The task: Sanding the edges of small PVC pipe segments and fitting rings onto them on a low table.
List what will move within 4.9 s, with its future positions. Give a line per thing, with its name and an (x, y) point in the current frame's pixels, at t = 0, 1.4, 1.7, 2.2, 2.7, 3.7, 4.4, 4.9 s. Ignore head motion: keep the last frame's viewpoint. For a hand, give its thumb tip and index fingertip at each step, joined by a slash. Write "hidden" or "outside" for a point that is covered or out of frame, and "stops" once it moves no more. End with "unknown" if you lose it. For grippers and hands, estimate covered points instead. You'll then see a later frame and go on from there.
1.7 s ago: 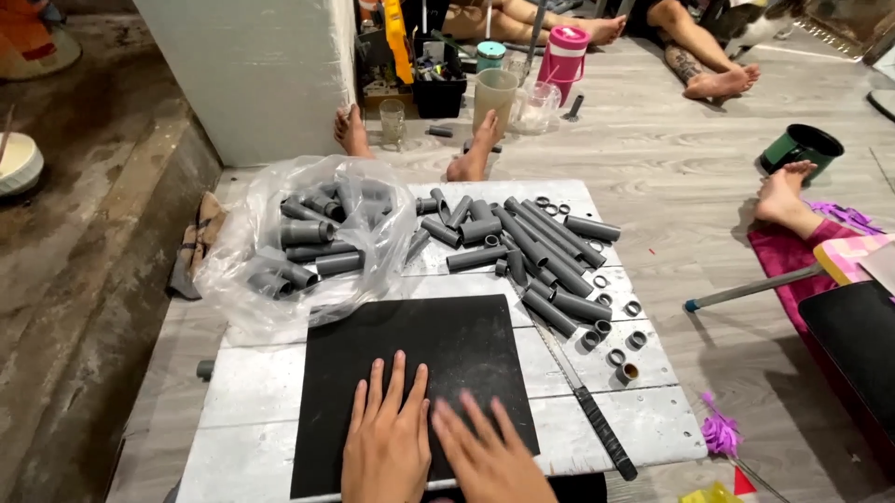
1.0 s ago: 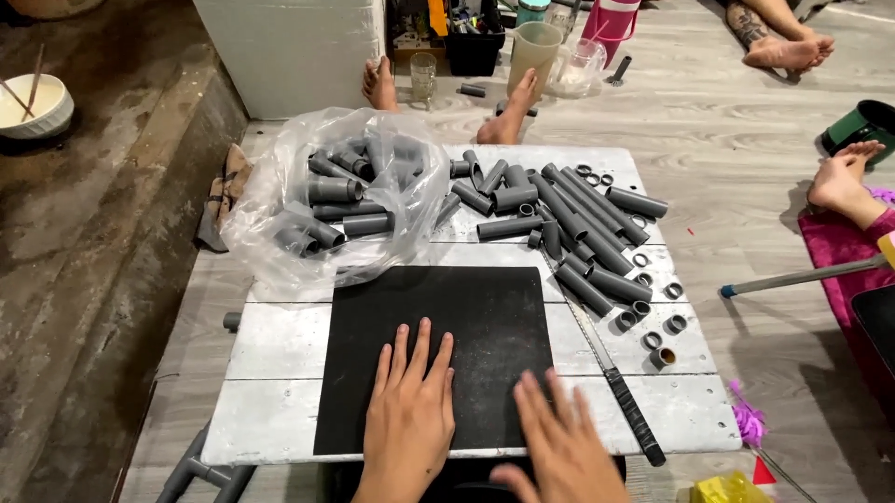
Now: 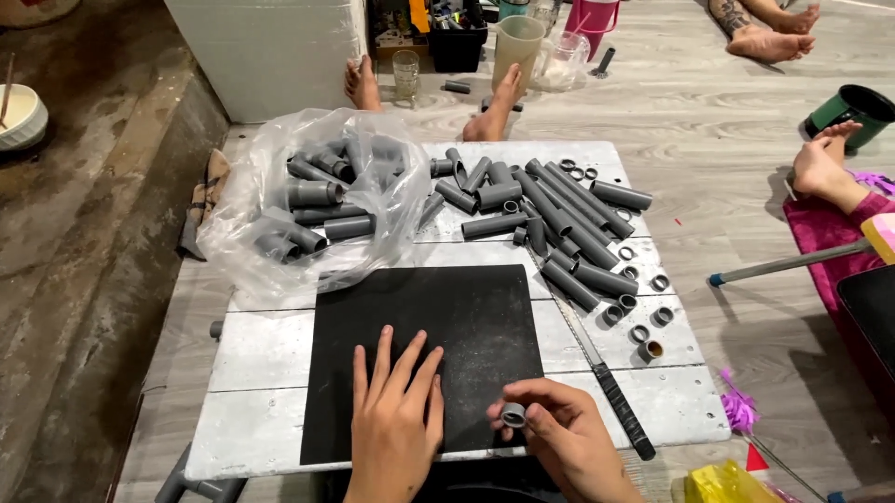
small gray PVC ring: (513, 415) (498, 432) (489, 438) (504, 424) (497, 433) stops
left hand: (435, 389)/(436, 356) (487, 453)/(488, 442) (477, 452)/(478, 452) (471, 435)/(474, 439) (494, 446)/(492, 430) (488, 445)/(489, 428) (489, 440)/(479, 425) (499, 452)/(492, 443)
right hand: (529, 407)/(504, 391) (500, 450)/(509, 430) (490, 457)/(498, 442) (505, 445)/(511, 424) (508, 443)/(504, 426) (503, 441)/(500, 424) (505, 434)/(503, 420) (505, 446)/(501, 434)

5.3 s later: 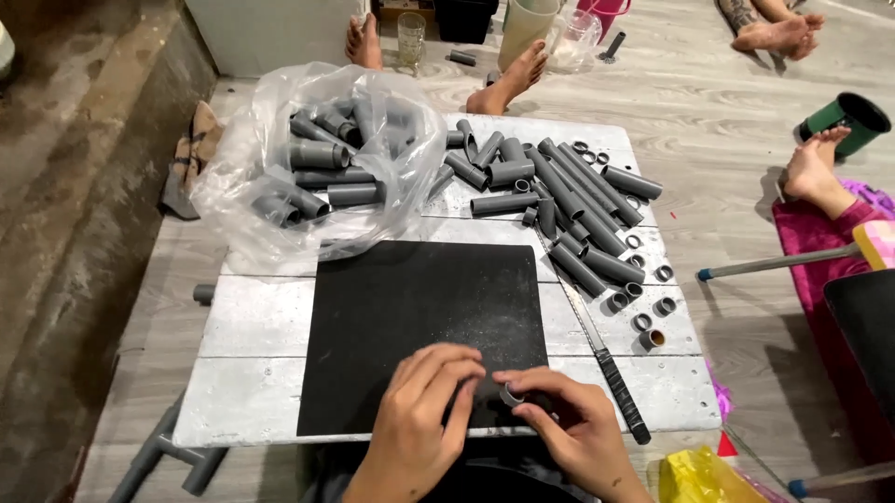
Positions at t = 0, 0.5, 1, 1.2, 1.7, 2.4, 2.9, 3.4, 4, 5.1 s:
black sandpaper sheet: (425, 335) (402, 353) (400, 358) (390, 380) (397, 387) stops
small gray PVC ring: (512, 395) (533, 378) (537, 368) (530, 361) (514, 318) (517, 340) (520, 339) (522, 312) (511, 344) hidden
left hand: (472, 390)/(480, 377) (463, 402)/(458, 351) (437, 443)/(451, 398) (440, 436)/(463, 394) (505, 414)/(490, 348) (520, 412)/(490, 342) stops
right hand: (515, 414)/(509, 393) (536, 399)/(530, 378) (539, 387)/(532, 368) (540, 376)/(531, 362) (524, 339)/(513, 319) (522, 353)/(511, 335) (527, 351)/(514, 333) (527, 322)/(517, 308) (519, 355)/(506, 338) (519, 339)/(506, 324)

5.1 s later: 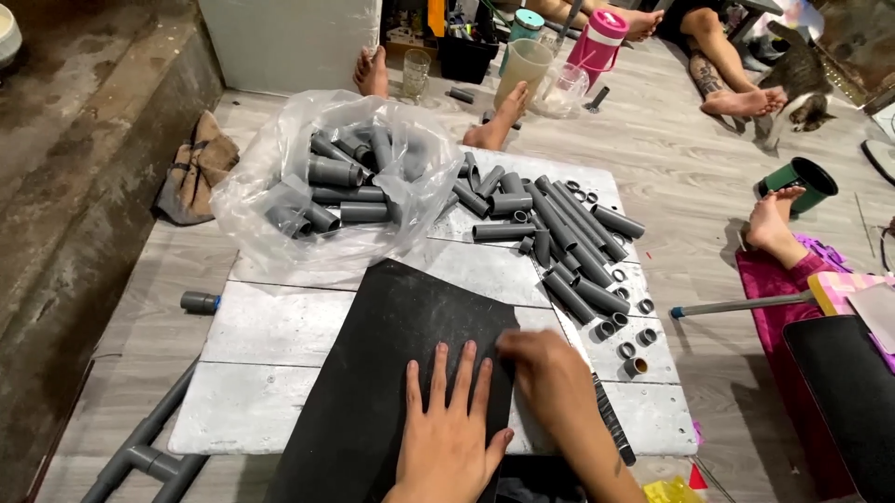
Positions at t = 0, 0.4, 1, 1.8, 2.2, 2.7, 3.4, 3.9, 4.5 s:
black sandpaper sheet: (399, 402) (403, 401) (404, 397) (401, 398) (401, 397) (409, 397) (410, 396) (411, 394) (415, 391)
right hand: (515, 360)/(503, 345) (518, 344)/(504, 329) (510, 368)/(501, 352) (509, 333)/(497, 317) (505, 338)/(496, 323) (512, 380)/(503, 360) (511, 383)/(500, 358) (516, 367)/(508, 339) (516, 375)/(509, 347)

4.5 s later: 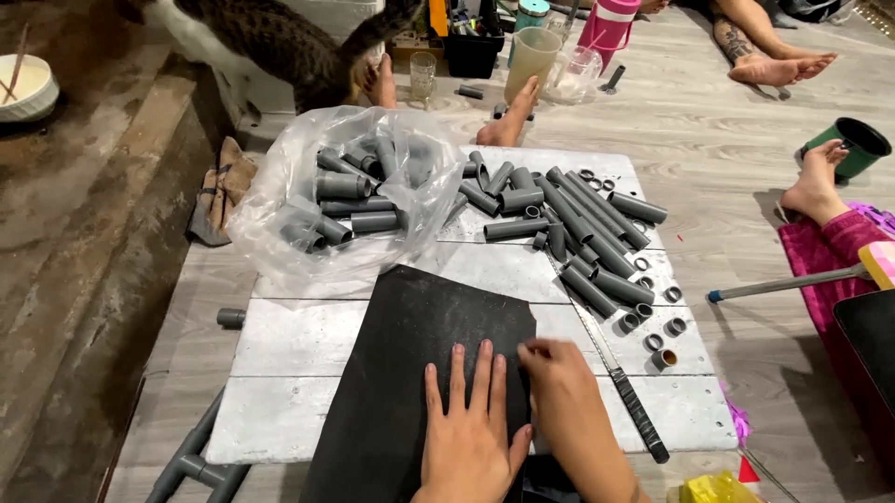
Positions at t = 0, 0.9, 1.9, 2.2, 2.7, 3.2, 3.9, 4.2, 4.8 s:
black sandpaper sheet: (425, 400) (443, 391) (397, 358) stops
small gray PVC ring: hidden (553, 377) (545, 446) (527, 430) (512, 430) (510, 433) (500, 432) (505, 429) (507, 407)
left hand: (532, 429)/(498, 361) (508, 442)/(529, 393) (452, 433)/(457, 413) (515, 460)/(509, 431) (507, 444)/(505, 424) (508, 448)/(505, 424) (505, 441)/(503, 421) (503, 438)/(504, 417) (492, 423)/(500, 394)
right hand: (528, 377)/(519, 350) (565, 388)/(553, 378) (549, 463)/(555, 428) (537, 452)/(541, 414) (521, 456)/(525, 420) (520, 442)/(520, 425) (519, 451)/(520, 422) (516, 455)/(521, 424) (513, 422)/(513, 403)

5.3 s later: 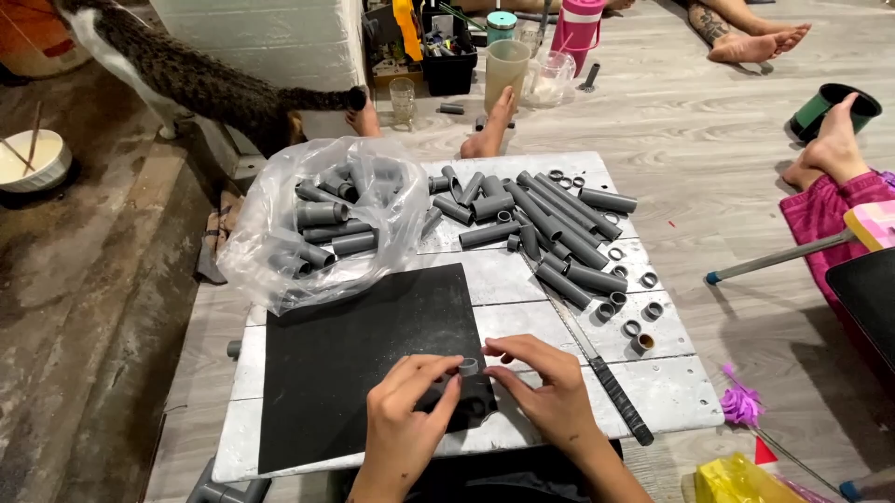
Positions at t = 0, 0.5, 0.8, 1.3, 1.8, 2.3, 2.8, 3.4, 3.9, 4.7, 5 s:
small gray PVC ring: (468, 367) (474, 369) (476, 372) (478, 376) (477, 387) (475, 383) (476, 393) (464, 405) (456, 412) (453, 408) hidden
left hand: (456, 385)/(460, 362) (463, 385)/(468, 363) (461, 387)/(469, 365) (471, 394)/(471, 374) (461, 398)/(466, 378) (431, 385)/(428, 352) (436, 385)/(430, 348) stops
right hand: (485, 379)/(483, 344) (484, 379)/(480, 355) (480, 386)/(476, 365) (492, 379)/(479, 370) (486, 393)/(479, 388) (481, 391)/(469, 375) (481, 405)/(469, 389) (468, 405)/(460, 387) (456, 418)/(449, 399) (456, 419)/(444, 396) (482, 390)/(465, 376)

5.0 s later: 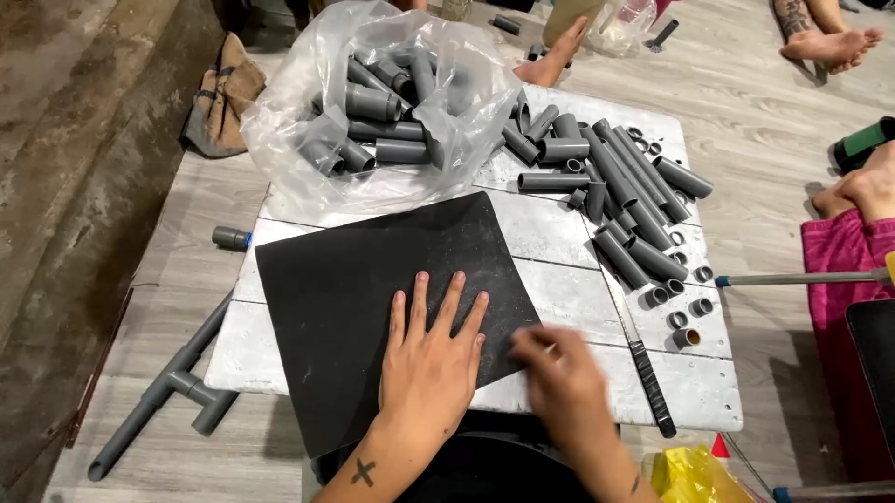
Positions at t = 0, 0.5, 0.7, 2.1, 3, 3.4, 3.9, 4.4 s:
black sandpaper sheet: (399, 314) (398, 313) (398, 312) (405, 314) (412, 319) (420, 320) (440, 286) (471, 292)
small gray PVC ring: hidden hidden hidden hidden hidden (559, 294) (644, 328) (556, 359)
left hand: (482, 339)/(480, 295) (481, 339)/(481, 295) (481, 338)/(481, 294) (483, 340)/(484, 296) (467, 337)/(462, 291) (467, 341)/(465, 294) (468, 320)/(471, 323) (530, 364)/(534, 362)
right hand: (524, 355)/(513, 337) (512, 364)/(502, 343) (499, 378)/(493, 356) (502, 379)/(495, 364) (538, 329)/(526, 311) (559, 313)/(556, 289) (676, 328)/(633, 328) (580, 374)/(581, 365)

